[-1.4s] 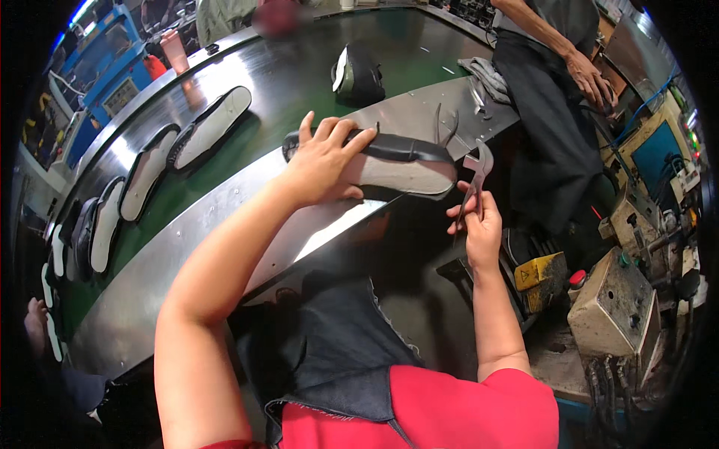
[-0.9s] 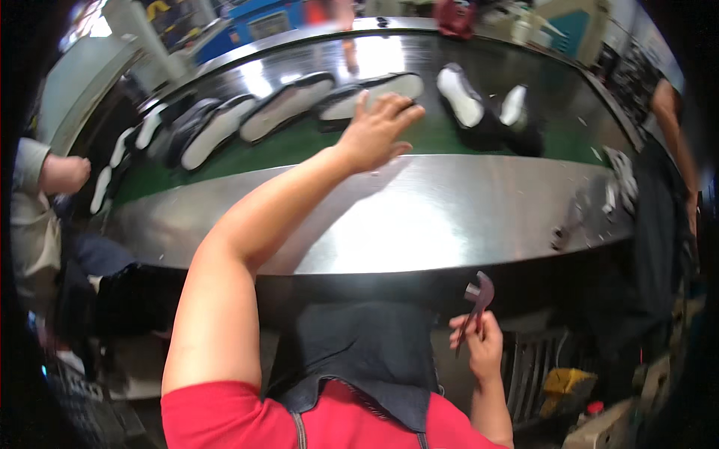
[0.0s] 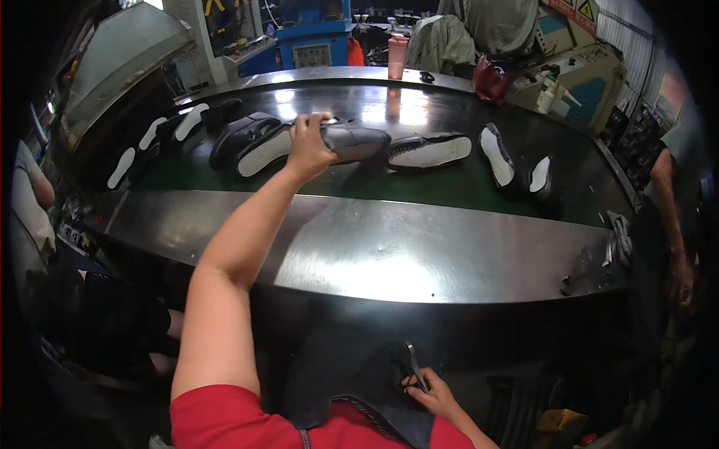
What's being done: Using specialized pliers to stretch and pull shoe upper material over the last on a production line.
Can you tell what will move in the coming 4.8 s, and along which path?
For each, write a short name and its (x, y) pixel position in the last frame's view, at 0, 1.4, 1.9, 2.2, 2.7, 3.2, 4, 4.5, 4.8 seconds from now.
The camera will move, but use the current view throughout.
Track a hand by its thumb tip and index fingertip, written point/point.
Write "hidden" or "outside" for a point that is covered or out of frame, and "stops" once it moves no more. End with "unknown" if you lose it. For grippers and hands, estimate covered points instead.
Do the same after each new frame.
metal lasting pliers: (413, 366) (407, 345) (398, 351) (401, 342) (428, 366) (381, 388) (434, 350) (412, 347) (440, 352)
black leather shoe on last with white insole: (343, 143) (366, 437) (368, 440) (364, 441) (368, 439) (371, 448) (366, 437) (361, 426) (356, 415)
left hand: (337, 153)/(327, 120) (382, 382)/(387, 348) (391, 375)/(394, 353) (388, 365)/(396, 348) (396, 391)/(401, 350) (416, 398)/(428, 370) (406, 397)/(410, 350) (396, 397)/(397, 368) (373, 368)/(378, 332)
right hand: (408, 390)/(411, 382) (401, 380)/(415, 376) (403, 384)/(421, 376) (402, 378)/(421, 371) (427, 401)/(445, 396) (427, 398)/(425, 395) (409, 404)/(432, 365) (395, 394)/(411, 378) (423, 393)/(424, 377)

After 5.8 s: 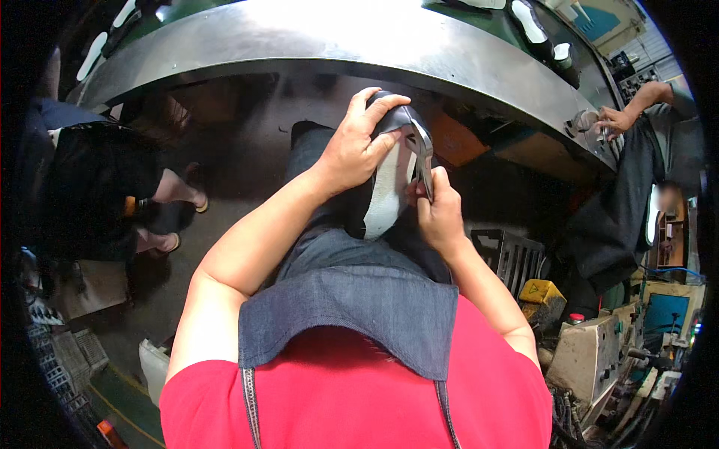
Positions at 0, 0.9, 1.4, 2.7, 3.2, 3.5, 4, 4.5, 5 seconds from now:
metal lasting pliers: (424, 154) (424, 142) (426, 147) (435, 168) (429, 142) (429, 174) (411, 194) (414, 199) (420, 175)
left hand: (394, 133)/(402, 100) (365, 150)/(365, 140) (392, 155)/(367, 130) (406, 147)/(379, 127) (407, 157)/(384, 132) (386, 205)/(362, 147) (384, 207)/(364, 151) (393, 170)/(366, 150) (397, 183)/(367, 145)
right hand: (426, 191)/(425, 182) (425, 169)/(420, 164) (439, 193)/(424, 171) (451, 195)/(447, 189) (444, 172)/(440, 167) (446, 209)/(437, 202) (438, 219)/(432, 210) (434, 216)/(435, 212) (440, 202)/(435, 195)

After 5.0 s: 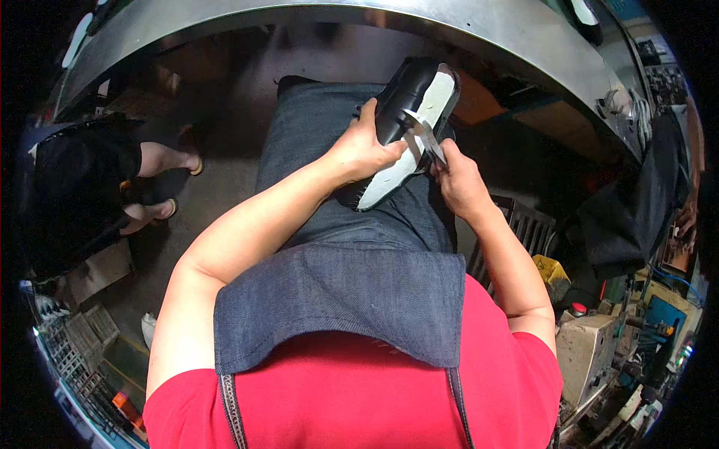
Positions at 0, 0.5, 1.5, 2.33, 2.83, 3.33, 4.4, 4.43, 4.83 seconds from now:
metal lasting pliers: (427, 139) (430, 175) (413, 168) (413, 166) (414, 171) (416, 172) (418, 180) (418, 180) (436, 165)
left hand: (400, 147)/(368, 102) (382, 181)/(366, 115) (385, 181)/(371, 118) (386, 181)/(371, 117) (385, 182)/(370, 116) (387, 180)/(370, 115) (399, 156)/(374, 109) (399, 154)/(375, 109) (396, 160)/(371, 112)
right hand: (448, 170)/(443, 163) (453, 208)/(440, 196) (453, 196)/(438, 180) (460, 187)/(444, 170) (448, 192)/(440, 182) (449, 209)/(438, 191) (448, 198)/(443, 190) stops

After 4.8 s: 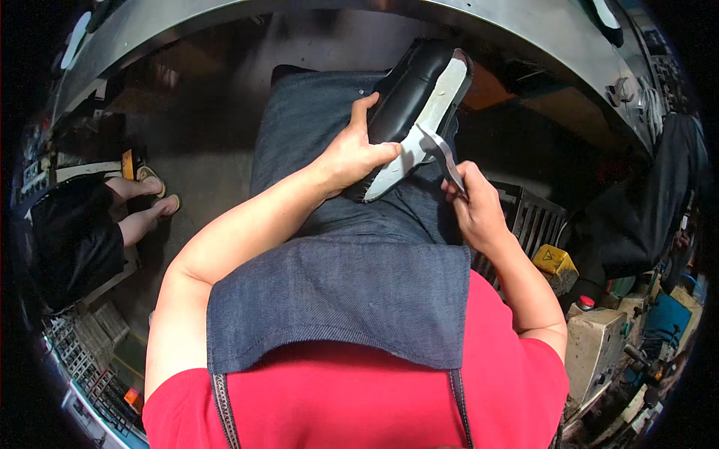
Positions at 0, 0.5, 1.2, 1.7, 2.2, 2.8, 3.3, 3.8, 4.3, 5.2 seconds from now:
metal lasting pliers: (443, 155) (426, 150) (417, 172) (421, 169) (421, 171) (425, 176) (424, 158) (432, 162) (418, 160) (478, 143)
left hand: (400, 150)/(373, 100) (399, 152)/(373, 100) (391, 176)/(376, 102) (391, 177)/(376, 103) (393, 176)/(377, 102) (402, 150)/(381, 97) (397, 176)/(378, 99) (385, 187)/(376, 103) (387, 186)/(376, 104) (389, 115)/(411, 110)
right hand: (456, 195)/(452, 183) (448, 179)/(447, 171) (457, 197)/(444, 180) (460, 195)/(449, 178) (449, 189)/(445, 179) (457, 195)/(453, 187) (443, 188)/(440, 176) (452, 196)/(449, 186) (446, 187)/(441, 178) (414, 191)/(452, 177)

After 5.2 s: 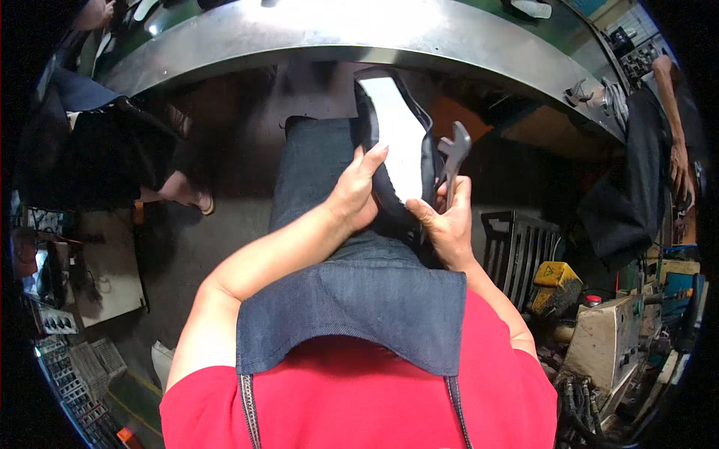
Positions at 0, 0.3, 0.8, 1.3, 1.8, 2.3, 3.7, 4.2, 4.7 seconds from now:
metal lasting pliers: (455, 157) (519, 97) (459, 92) (421, 178) (405, 168) (408, 165) (437, 181) (408, 172) (416, 145)
black leather shoe on last with white insole: (395, 144) (417, 174) (396, 168) (395, 176) (393, 169) (391, 167) (396, 163) (386, 165) (385, 164)
left hand: (382, 144)/(400, 141) (402, 252)/(402, 233) (370, 183)/(380, 170) (385, 173)/(383, 158) (378, 171)/(372, 154) (381, 171)/(371, 153) (390, 175)/(372, 142) (386, 165)/(374, 151) (392, 155)/(377, 129)
right hand: (408, 203)/(439, 191) (483, 157)/(505, 129) (456, 114)/(462, 117) (436, 221)/(429, 206) (439, 211)/(411, 185) (461, 193)/(431, 178) (462, 214)/(454, 209) (439, 197)/(431, 193) (443, 175)/(433, 168)

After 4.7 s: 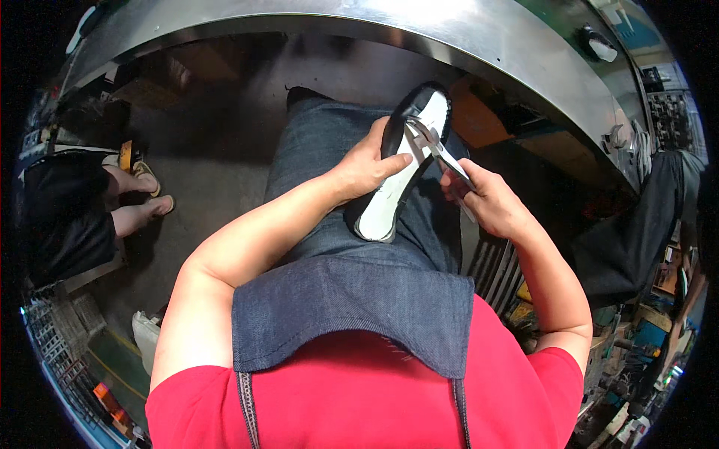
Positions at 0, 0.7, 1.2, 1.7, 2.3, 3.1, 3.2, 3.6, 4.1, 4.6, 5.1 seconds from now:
metal lasting pliers: (438, 152) (442, 154) (442, 155) (456, 157) (441, 146) (432, 160) (435, 157) (422, 162) (485, 192) (483, 199) (424, 176)
black leather shoe on last with white insole: (399, 163) (401, 170) (399, 170) (401, 170) (400, 170) (403, 167) (404, 165) (399, 165) (409, 163) (545, 28) (553, 7)
left hand: (410, 157)/(397, 120) (417, 158)/(406, 121) (411, 125)/(413, 118) (422, 131)/(417, 123) (426, 153)/(417, 121) (411, 176)/(406, 127) (411, 179)/(405, 131) (409, 177)/(403, 129) (420, 185)/(414, 125) (575, 22)/outside outside
right hand: (460, 192)/(451, 182) (472, 197)/(464, 186) (464, 181)/(464, 178) (470, 202)/(463, 191) (466, 184)/(459, 176) (454, 190)/(452, 186) (453, 192)/(453, 188) (453, 190)/(450, 185) (479, 219)/(477, 222) (471, 222)/(468, 226) (428, 201)/(426, 201)

